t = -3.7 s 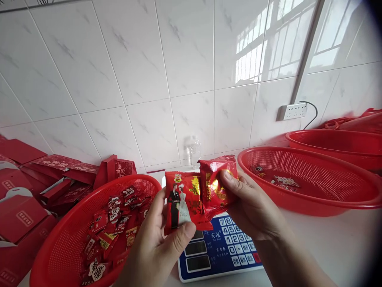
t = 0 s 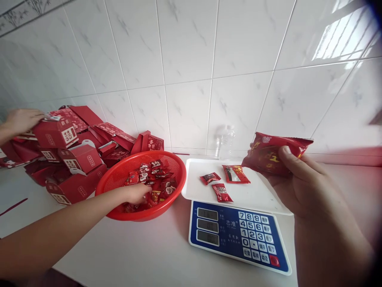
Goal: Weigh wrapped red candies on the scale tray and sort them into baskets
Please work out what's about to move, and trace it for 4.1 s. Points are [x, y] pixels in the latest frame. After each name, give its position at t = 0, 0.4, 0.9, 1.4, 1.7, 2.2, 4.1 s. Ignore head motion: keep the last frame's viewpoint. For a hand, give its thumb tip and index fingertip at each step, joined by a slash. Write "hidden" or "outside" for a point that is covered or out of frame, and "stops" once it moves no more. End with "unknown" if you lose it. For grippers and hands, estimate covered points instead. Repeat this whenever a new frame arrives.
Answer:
large red packet with gold round emblem: [276, 155] [271, 157] [270, 158] [273, 159] [274, 158] [275, 157] [291, 155]
flat dark maroon sachet: hidden hidden hidden hidden [156, 171] [196, 166] hidden
left hand: [155, 195]/[155, 191] [165, 195]/[167, 185] [163, 194]/[163, 190] [172, 191]/[173, 186] [160, 174]/[159, 172] [204, 169]/[199, 163] [249, 166]/[244, 164]
right hand: [275, 143]/[265, 143] [274, 145]/[263, 145] [271, 144]/[260, 145] [273, 147]/[264, 147] [277, 145]/[265, 145] [281, 145]/[265, 146] [302, 143]/[276, 141]

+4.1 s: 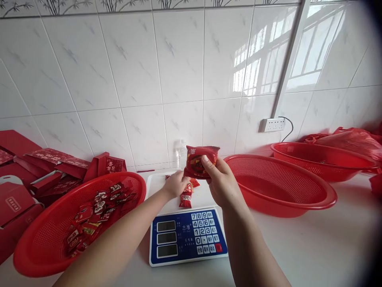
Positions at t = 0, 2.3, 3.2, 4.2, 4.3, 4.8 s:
large red packet with gold round emblem: [201, 162] hidden [57, 178] [94, 179] stops
right hand: [202, 154]/[195, 154] [181, 184]/[181, 180] [171, 165]/[173, 161] [192, 196]/[193, 191] [186, 191]/[187, 187] [165, 196]/[168, 184]

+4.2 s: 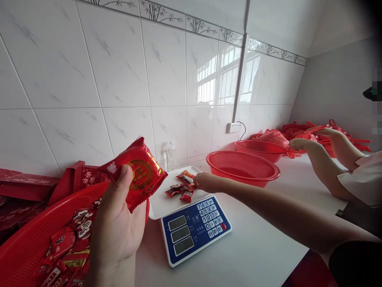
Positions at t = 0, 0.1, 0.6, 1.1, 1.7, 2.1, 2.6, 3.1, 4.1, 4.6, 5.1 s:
large red packet with gold round emblem: [137, 174] [137, 174] [139, 174] [138, 175] [142, 177] [143, 176] [143, 176] [143, 177] [149, 176] [147, 178] [155, 177]
small red and black candy: [172, 192] [172, 192] [172, 192] [172, 192] [172, 192] [172, 192] [172, 192] [172, 192] [178, 185] hidden hidden
red candy with white label: [186, 196] [186, 196] [186, 196] [186, 196] [186, 196] [186, 196] [196, 185] hidden hidden hidden hidden
flat dark maroon sachet: hidden hidden hidden hidden hidden hidden hidden hidden hidden [205, 158] [195, 159]
left hand: [132, 160]/[132, 152] [131, 160]/[135, 153] [128, 160]/[132, 151] [130, 161]/[135, 151] [133, 162]/[139, 152] [134, 162]/[140, 154] [133, 163]/[139, 153] [132, 162]/[143, 157] [142, 164]/[150, 153] [140, 166]/[144, 156] [147, 164]/[151, 153]
right hand: [194, 191]/[193, 187] [188, 188]/[187, 184] [169, 196]/[167, 185] [181, 184]/[177, 173] [192, 179]/[193, 176] [218, 162]/[220, 158] [191, 186]/[189, 181] [211, 161]/[212, 157] [171, 188]/[173, 182] [202, 159]/[203, 156] [216, 156]/[217, 153]

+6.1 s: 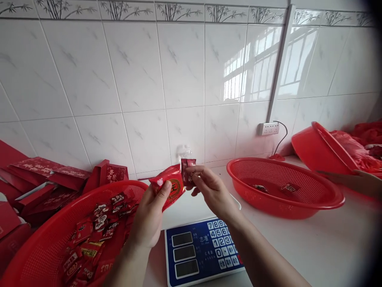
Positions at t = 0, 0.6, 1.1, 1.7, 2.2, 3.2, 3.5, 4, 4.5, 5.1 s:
large red packet with gold round emblem: [169, 187] [182, 206] [173, 191] [186, 183] [194, 197] stops
flat dark maroon sachet: [189, 171] [186, 170] [183, 172] [194, 170] [191, 177] [195, 175] [197, 182] [199, 172] stops
left hand: [172, 178]/[178, 173] [172, 181]/[175, 183] [162, 176]/[162, 183] [174, 185]/[172, 194] [187, 194]/[186, 192] [175, 181]/[173, 179] [177, 183]/[175, 179] [147, 210]/[151, 213] [112, 250]/[113, 243] [115, 227]/[116, 213]
right hand: [189, 174]/[186, 171] [186, 184]/[189, 188] [181, 188]/[183, 194] [198, 175]/[200, 186] [194, 183]/[193, 186] [197, 175]/[198, 183] [200, 179]/[197, 184] [203, 172]/[202, 173] stops

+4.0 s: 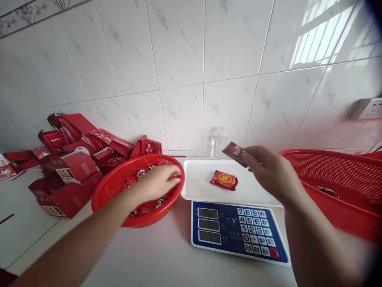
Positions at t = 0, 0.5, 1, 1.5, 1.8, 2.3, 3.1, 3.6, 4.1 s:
flat dark maroon sachet: [236, 154] [241, 151] [241, 152] [238, 154] [236, 155] [238, 155] [250, 149] stops
small orange-red candy: hidden hidden hidden hidden hidden [144, 188] [224, 195] stops
red and white patterned candy: hidden hidden hidden hidden hidden hidden [212, 169] [207, 159] [208, 167]
tiny red and gold candy: hidden hidden hidden hidden hidden hidden [196, 180] [204, 179] [204, 179]
left hand: [178, 180]/[181, 183] [150, 202]/[150, 197] [152, 186]/[152, 177] [149, 193]/[148, 191] [143, 210]/[146, 200] [148, 200]/[146, 198] [214, 183]/[215, 174] [214, 158]/[210, 156] [212, 162]/[208, 158]
right hand: [243, 154]/[240, 155] [250, 154]/[246, 152] [247, 154]/[244, 154] [244, 155]/[241, 155] [241, 156]/[239, 156] [245, 155]/[241, 155] [260, 149]/[251, 150] [263, 147]/[253, 149] [263, 148]/[253, 150]

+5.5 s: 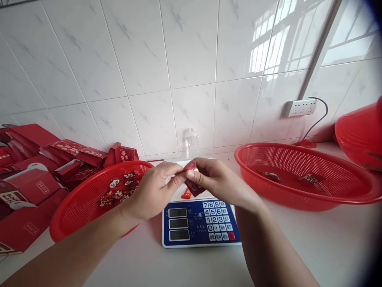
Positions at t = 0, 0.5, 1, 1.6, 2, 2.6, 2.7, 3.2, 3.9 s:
flat dark maroon sachet: [193, 179] [218, 157] hidden hidden hidden hidden hidden hidden hidden
small orange-red candy: [186, 194] [186, 194] [186, 194] [167, 170] [160, 179] [160, 191] [158, 192] [160, 199] [161, 195]
left hand: [189, 170]/[187, 181] [121, 216]/[128, 207] [117, 221]/[121, 217] [163, 173]/[169, 186] [168, 179]/[173, 192] [169, 191]/[171, 206] [168, 194]/[170, 209] [158, 186]/[159, 214] [165, 195]/[162, 215]
right hand: [184, 170]/[190, 181] [213, 142]/[217, 156] [193, 196]/[191, 193] [177, 170]/[166, 170] [165, 183]/[174, 191] [150, 218]/[171, 215] [151, 218]/[173, 218] [151, 204]/[175, 219] [166, 176]/[178, 204]

